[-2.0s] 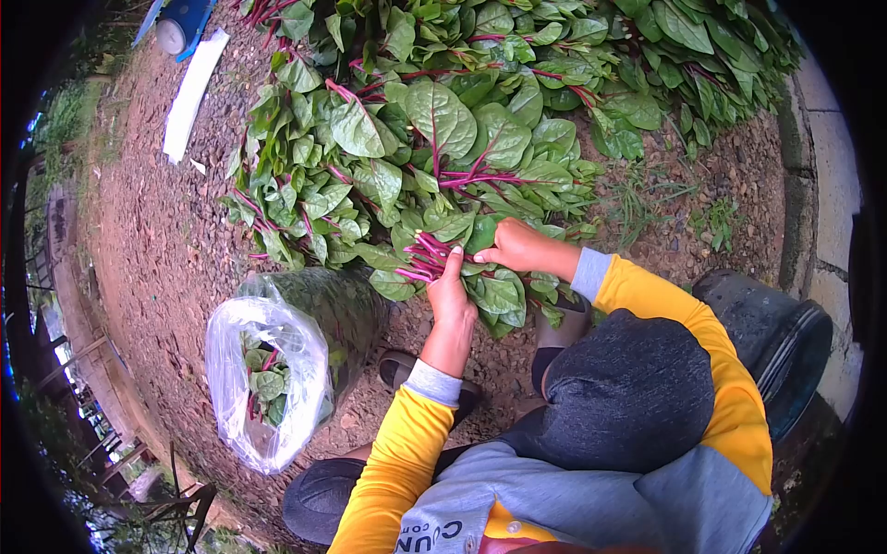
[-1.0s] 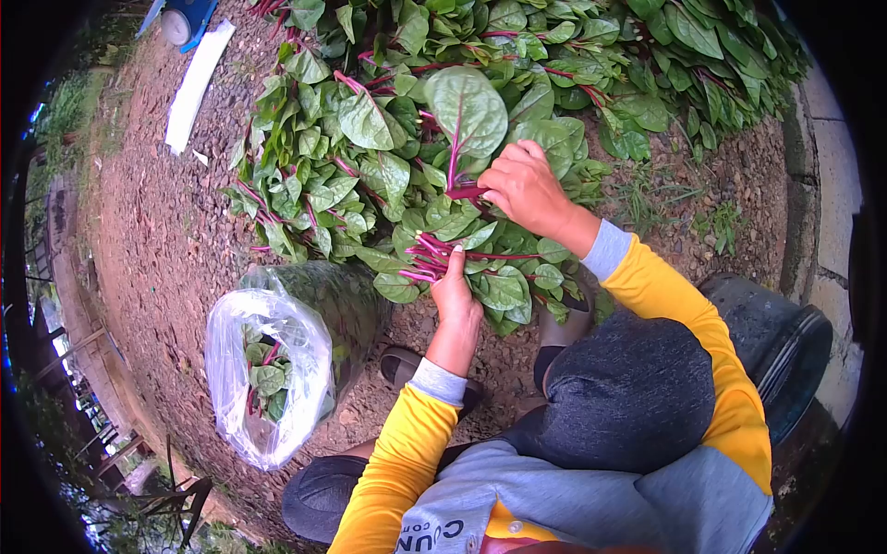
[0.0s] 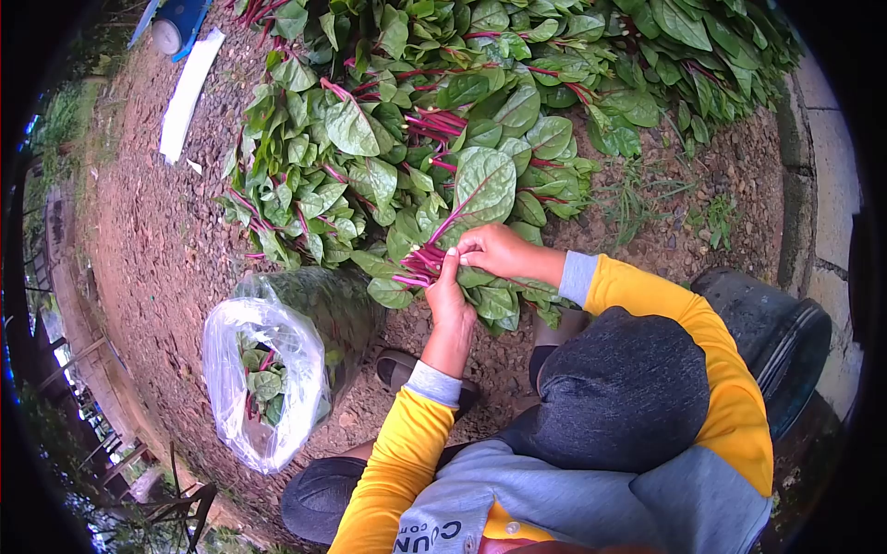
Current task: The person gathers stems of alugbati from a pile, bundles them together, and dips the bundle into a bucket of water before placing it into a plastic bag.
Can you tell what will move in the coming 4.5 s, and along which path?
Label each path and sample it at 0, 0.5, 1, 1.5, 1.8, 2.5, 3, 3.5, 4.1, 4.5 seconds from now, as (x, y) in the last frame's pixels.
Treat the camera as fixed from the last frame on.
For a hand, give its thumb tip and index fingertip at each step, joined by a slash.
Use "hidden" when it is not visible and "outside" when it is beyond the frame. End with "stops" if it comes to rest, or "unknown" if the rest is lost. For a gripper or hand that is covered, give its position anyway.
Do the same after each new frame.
left hand: (452, 250)/(450, 246) (459, 251)/(448, 245) (456, 249)/(448, 246) (456, 244)/(446, 238) (452, 240)/(445, 236) (448, 240)/(439, 235) stops
right hand: (464, 261)/(459, 255) (457, 189)/(455, 183) (475, 182)/(483, 176) (467, 220)/(473, 215) (464, 239)/(468, 233) (505, 166)/(507, 159) (522, 153)/(522, 145) (488, 223)/(491, 215) (480, 248)/(481, 241) (477, 256)/(474, 245)

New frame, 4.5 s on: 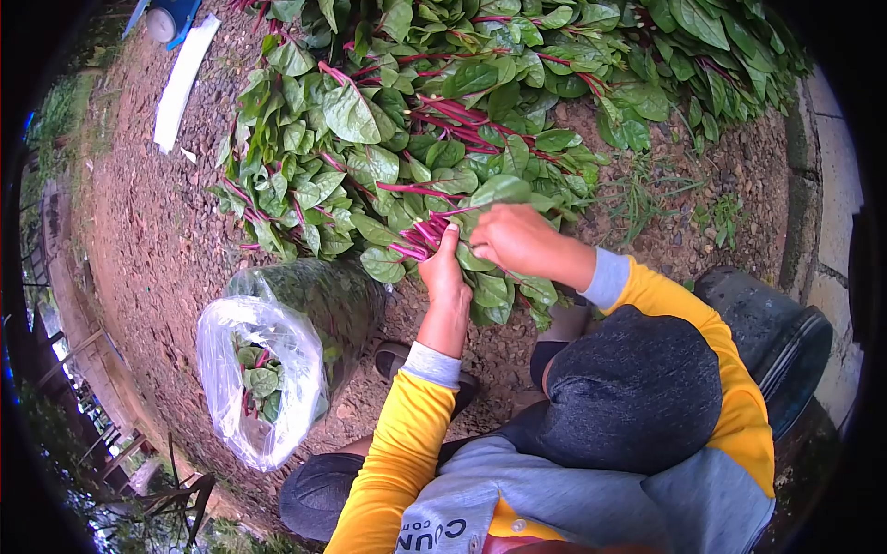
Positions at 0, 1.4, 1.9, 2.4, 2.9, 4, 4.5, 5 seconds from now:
bundle of red-stemmed alugbati: (471, 258) (476, 254) (482, 257) (475, 256) (477, 242) stops
right hand: (481, 250)/(479, 239) (474, 229)/(477, 217) (470, 221)/(467, 214) (471, 247)/(457, 229) (474, 130)/(480, 105) (478, 192)/(477, 182) (504, 198)/(496, 187) (508, 162)/(498, 147)

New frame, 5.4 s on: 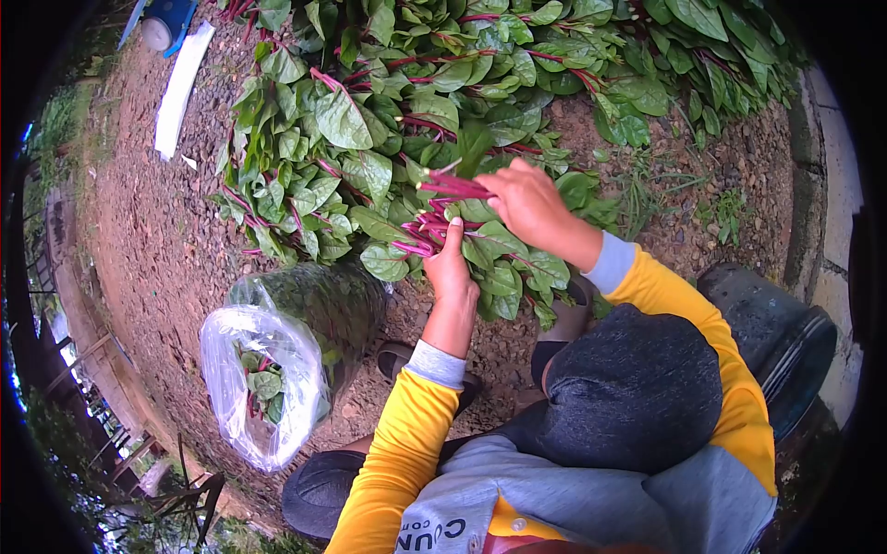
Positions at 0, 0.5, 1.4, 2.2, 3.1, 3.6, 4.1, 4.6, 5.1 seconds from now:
bundle of red-stemmed alugbati: (478, 242) (480, 244) (469, 237) (475, 240) (560, 250) hidden (802, 412) (773, 369) (749, 384)
left hand: (457, 220)/(449, 215) (458, 225)/(446, 217) (448, 222)/(443, 220) (448, 218)/(457, 209) (505, 362)/(508, 297) (437, 352)/(452, 280) (530, 354)/(522, 293) (505, 321)/(494, 274) (481, 303)/(476, 273)
right hand: (494, 201)/(482, 183) (483, 230)/(465, 218) (472, 248)/(462, 214) (483, 262)/(486, 201) (578, 275)/(640, 198) unknown

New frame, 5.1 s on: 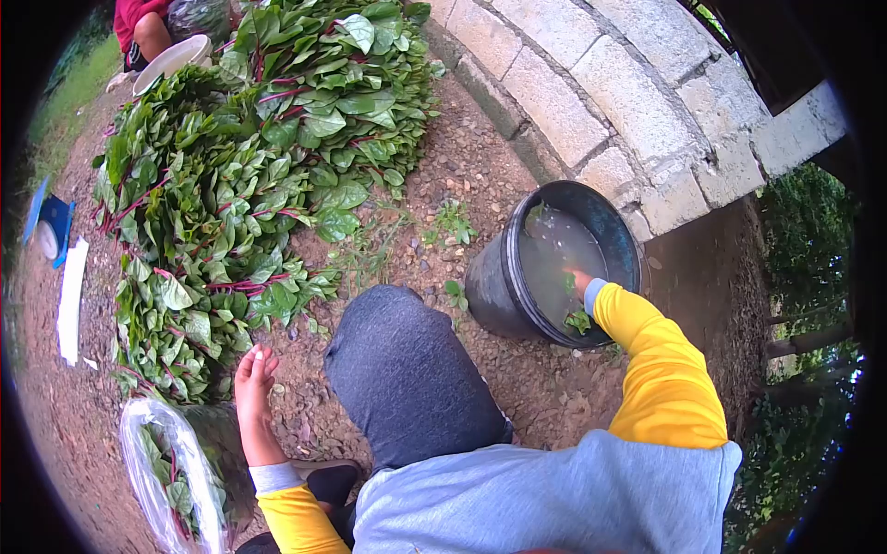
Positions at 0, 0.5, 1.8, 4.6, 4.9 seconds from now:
bundle of red-stemmed alugbati: (572, 298) (579, 261) (613, 218) hidden hidden
clear plastic bag of greens: (187, 474) (187, 474) (187, 474) (164, 461) (173, 450)
left hand: (259, 353)/(259, 346) (252, 342)/(253, 332) (175, 403)/(160, 381) (129, 514)/(128, 510) (133, 517)/(135, 516)
right hand: (553, 270)/(548, 273) (584, 262)/(588, 253) (627, 221)/(634, 208) unknown

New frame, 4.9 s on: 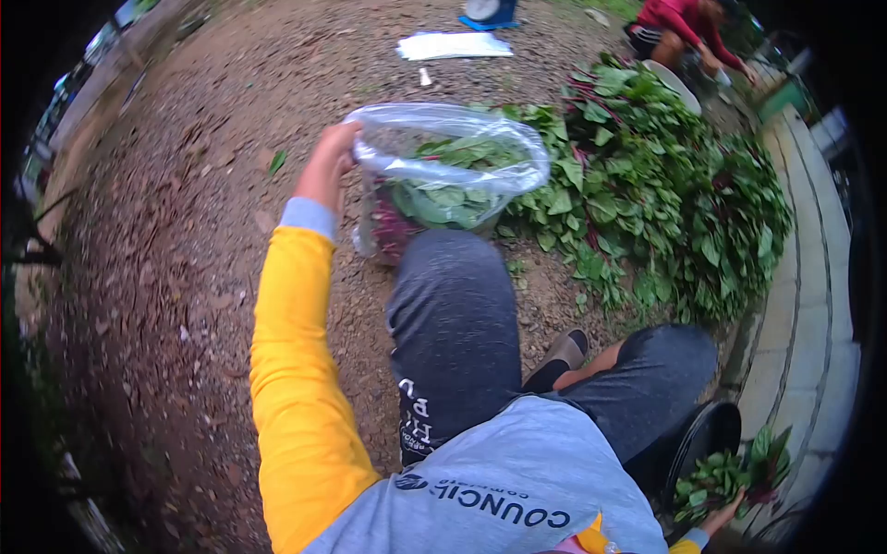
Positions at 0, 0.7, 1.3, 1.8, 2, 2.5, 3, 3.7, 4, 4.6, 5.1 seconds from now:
bundle of red-stemmed alugbati: hidden (744, 470) (789, 223) (463, 78) (423, 84) (430, 164) (429, 188) (434, 199) (429, 201) stops
clear plastic bag of greens: (443, 183) (437, 195) (451, 196) (442, 208) (436, 196) (425, 200) (432, 198) (427, 198) stops
left hand: (357, 122)/(358, 126) (341, 127)/(341, 136) (389, 136)/(381, 138) (370, 127)/(388, 138) (355, 121)/(377, 124) (335, 131)/(355, 128) (342, 131)/(364, 131) (334, 132)/(354, 129) (329, 129)/(348, 124) (337, 134)/(342, 138) (322, 134)/(334, 130)

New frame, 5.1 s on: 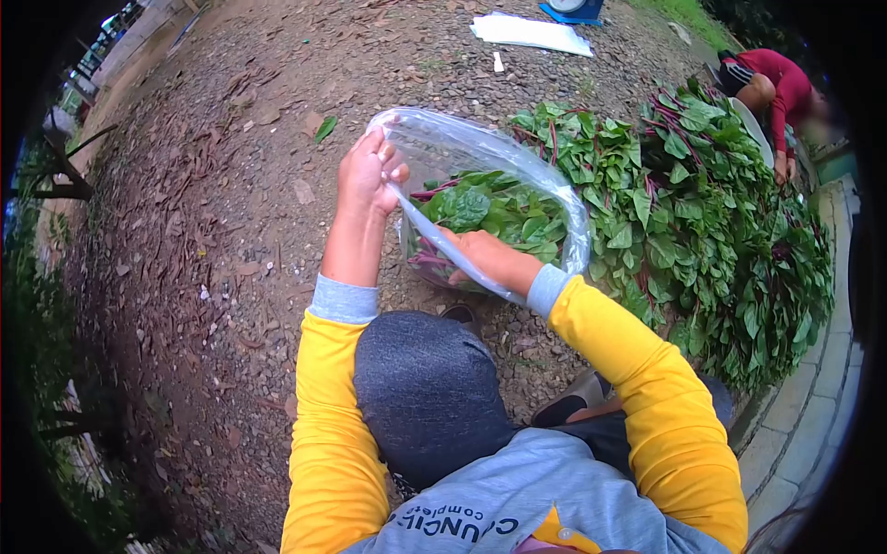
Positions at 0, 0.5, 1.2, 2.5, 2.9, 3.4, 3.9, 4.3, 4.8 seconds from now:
single leafy alugbati stem: hidden hidden hidden (676, 290) (653, 277) (657, 295) (646, 306) (631, 305) (594, 321)
left hand: (376, 127)/(391, 124) (409, 155)/(403, 157) (360, 164)/(373, 158) (630, 265)/(630, 228) (640, 334)/(635, 317) (629, 294)/(624, 292) (606, 264)/(603, 261) (616, 277)/(608, 278) (590, 270)/(595, 277)
right hand: (451, 267)/(428, 230) (549, 203)/(565, 167) (603, 151)/(602, 141) (703, 281)/(699, 282) (650, 281)/(654, 279) (654, 304)/(653, 302) (646, 313)/(652, 307) (626, 314)/(622, 313) (645, 291)/(647, 292)

